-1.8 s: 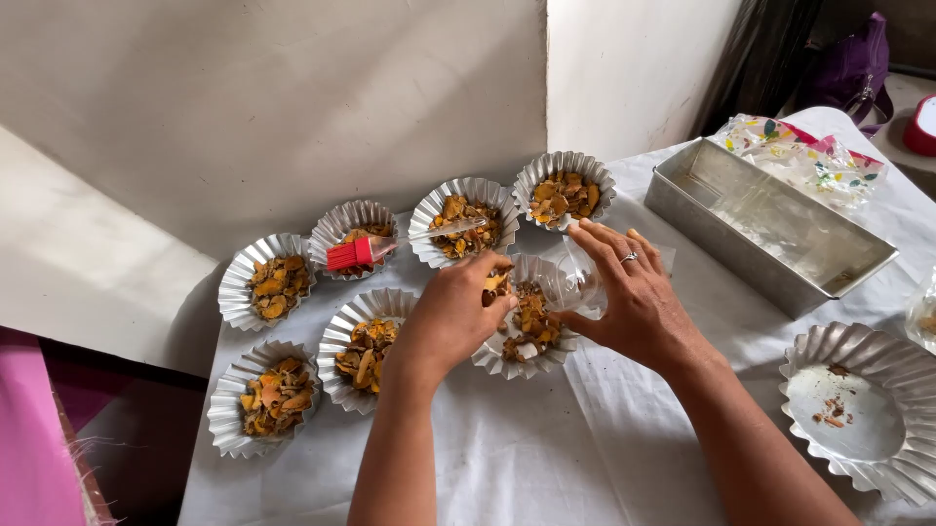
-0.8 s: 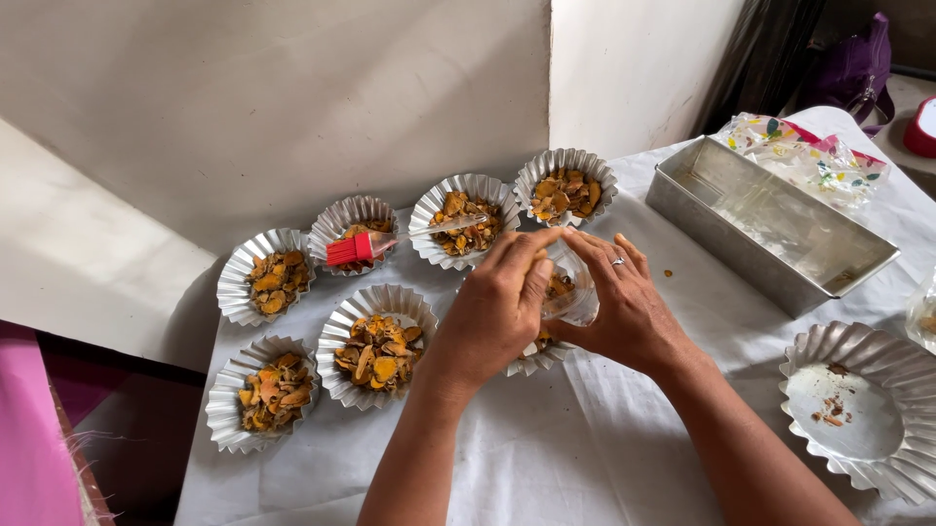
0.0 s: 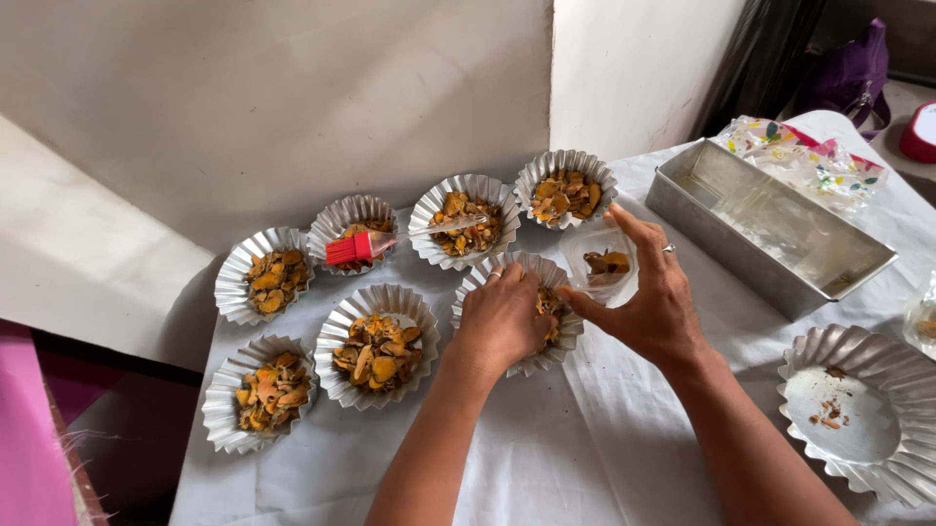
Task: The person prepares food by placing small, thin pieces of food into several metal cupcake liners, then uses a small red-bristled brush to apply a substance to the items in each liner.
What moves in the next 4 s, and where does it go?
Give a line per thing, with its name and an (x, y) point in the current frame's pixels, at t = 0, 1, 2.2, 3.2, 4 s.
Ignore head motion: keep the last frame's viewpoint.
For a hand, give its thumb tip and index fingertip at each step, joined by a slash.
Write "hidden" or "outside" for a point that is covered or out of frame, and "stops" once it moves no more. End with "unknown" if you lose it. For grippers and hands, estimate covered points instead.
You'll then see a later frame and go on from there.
clear plastic zip bag: (604, 264) (594, 270) (569, 281) (545, 235) (545, 237)
handful of dried orange slices: (607, 264) (594, 272) (566, 284) (545, 244) (546, 257)
left hand: (549, 322)/(533, 296) (540, 328)/(526, 314) (610, 313)/(562, 266) (524, 254)/(519, 223) (497, 239)/(505, 245)
right hand: (564, 296)/(615, 204) (560, 309)/(599, 214) (552, 314)/(581, 225) (599, 252)/(593, 247) (607, 257)/(601, 262)

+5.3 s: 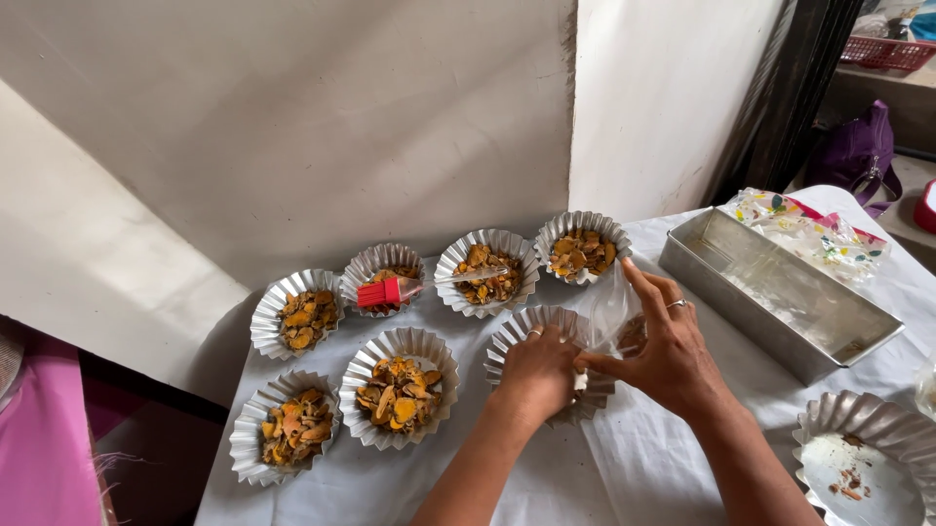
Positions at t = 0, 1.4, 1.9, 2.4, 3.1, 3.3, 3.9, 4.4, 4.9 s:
clear plastic zip bag: (617, 319) (586, 338) (586, 335) (634, 303) (619, 311) (621, 313) (617, 316) (614, 315) (597, 337)
handful of dried orange slices: (632, 336) hidden hidden (640, 318) (629, 327) (631, 329) (626, 330) (622, 331) (608, 347)
left hand: (578, 376)/(572, 360) (565, 321)/(561, 302) (546, 327)/(562, 295) (532, 345)/(552, 326) (549, 385)/(543, 365) (566, 385)/(560, 362) (563, 395)/(564, 382) (564, 383)/(573, 374) (561, 322)/(563, 307)
right hand: (587, 364)/(624, 262) (580, 384)/(590, 284) (577, 382)/(587, 284) (604, 339)/(660, 248) (591, 348)/(636, 254) (590, 349)/(634, 254) (587, 354)/(629, 258) (589, 357)/(627, 262) (580, 379)/(598, 281)

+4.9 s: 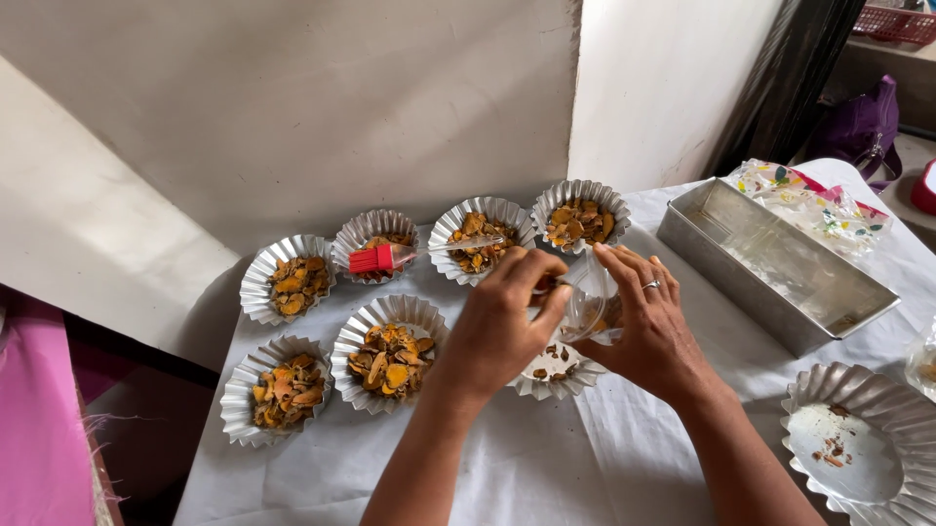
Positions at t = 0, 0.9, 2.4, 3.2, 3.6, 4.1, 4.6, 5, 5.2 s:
clear plastic zip bag: (594, 305) (606, 290) (601, 294) (602, 294) (602, 293) (604, 291) (603, 292) (597, 296) (598, 302)
left hand: (559, 288)/(562, 273) (544, 356)/(544, 348) (543, 298)/(548, 295) (542, 359)/(545, 347) (535, 352)/(545, 343) (568, 357)/(562, 345) (562, 354)/(565, 350) (551, 282)/(552, 281) (583, 285)/(585, 280)
right hand: (574, 348)/(597, 248) (584, 330)/(620, 235) (581, 332)/(615, 246) (581, 334)/(615, 244) (580, 333)/(615, 242) (586, 332)/(620, 236) (585, 332)/(617, 235) (582, 333)/(611, 240) (569, 344)/(602, 249)

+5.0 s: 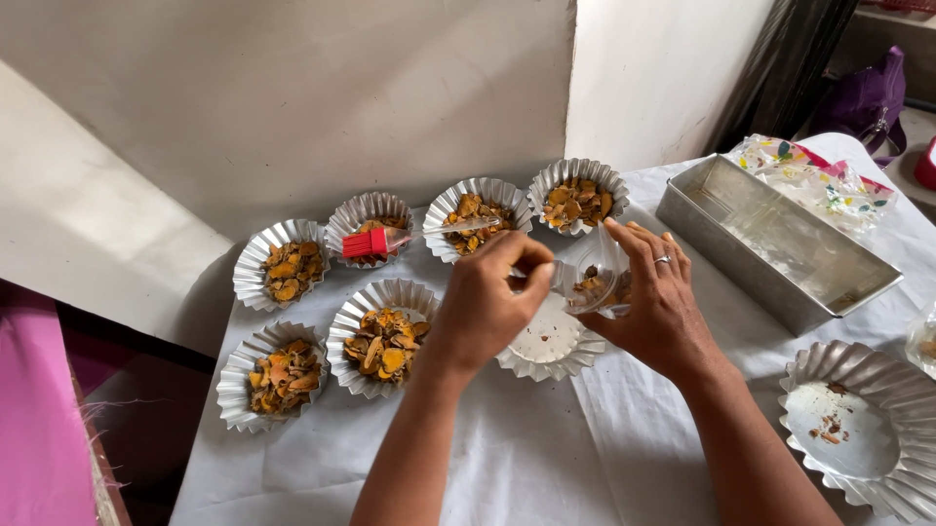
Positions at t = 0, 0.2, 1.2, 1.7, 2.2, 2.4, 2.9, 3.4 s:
clear plastic zip bag: (595, 279) (596, 286) (595, 285) (590, 289) (583, 296) (590, 298) (591, 302) (595, 326)
handful of dried orange slices: (600, 286) (596, 293) (607, 301) (605, 301) (601, 309) (604, 311) (605, 315) (595, 343)
left hand: (547, 266)/(549, 265) (580, 268)/(582, 263) (574, 326)/(578, 304) (570, 319)/(559, 326) (569, 323)/(573, 336) (574, 339)/(579, 309) (576, 314)/(574, 327) (564, 313)/(548, 315)
right hand: (579, 317)/(609, 222) (567, 328)/(600, 232) (569, 327)/(609, 228) (566, 332)/(599, 229) (564, 341)/(591, 239) (563, 347)/(597, 235) (557, 353)/(598, 230) (622, 271)/(590, 266)

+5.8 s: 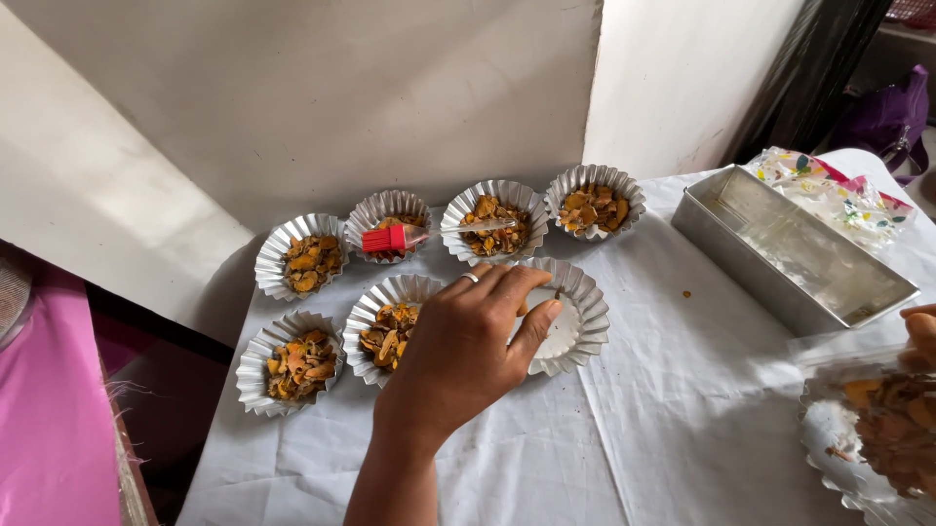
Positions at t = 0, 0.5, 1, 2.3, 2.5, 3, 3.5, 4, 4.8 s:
fluted metal tin: (550, 317) (548, 315) (565, 312) (633, 290) (639, 289) stops
fluted metal tin: (393, 330) (393, 330) (393, 330) (462, 327) (509, 314) (515, 318) stops
red silicone brush with clear handle: (431, 232) (431, 232) (431, 232) (431, 232) (431, 232) (431, 232) (432, 235) (369, 250) (410, 291)
round yellow dried slice: (405, 352) (405, 352) (405, 352) (405, 352) (405, 352) (405, 352) (405, 352) (405, 352) (543, 287)
left hand: (556, 309)/(546, 279) (547, 334)/(540, 320) (574, 365)/(587, 353) (487, 380)/(499, 366) (529, 366)/(535, 360) (461, 258)/(452, 238) (439, 230)/(436, 234) (406, 252)/(396, 254) (447, 270)/(432, 275)

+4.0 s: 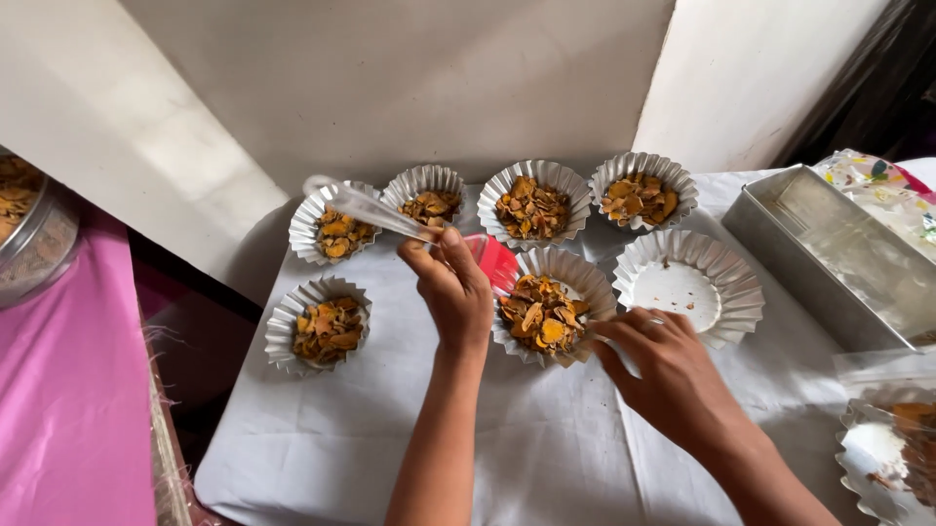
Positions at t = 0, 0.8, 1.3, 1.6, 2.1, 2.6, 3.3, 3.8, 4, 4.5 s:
red silicone brush with clear handle: (417, 231) (452, 277) (499, 277) (470, 303) (486, 291) (490, 281) (471, 308) (489, 288) (491, 289) (472, 293)
round yellow dried slice: (553, 330) (589, 288) (598, 297) (586, 289) (643, 303) (698, 316) stops
small brown dried slice: hidden hidden hidden hidden hidden (573, 329) (585, 310) (608, 310) (617, 310) (641, 311)
left hand: (451, 237)/(440, 238) (491, 259)/(474, 263) (566, 287)/(528, 248) (535, 287)/(519, 265) (524, 275)/(519, 262) (528, 269)/(520, 258) (538, 296)/(533, 281) (533, 283)/(531, 274) (537, 277)/(532, 269) (538, 285)/(531, 270)
right hand: (593, 348)/(584, 332) (601, 288)/(599, 286) (602, 294)/(601, 286) (595, 295)/(593, 285) (653, 304)/(670, 276) (574, 340)/(577, 319) (588, 306)/(589, 307) (634, 299)/(660, 292) (576, 324)/(584, 317) (593, 289)/(592, 294)

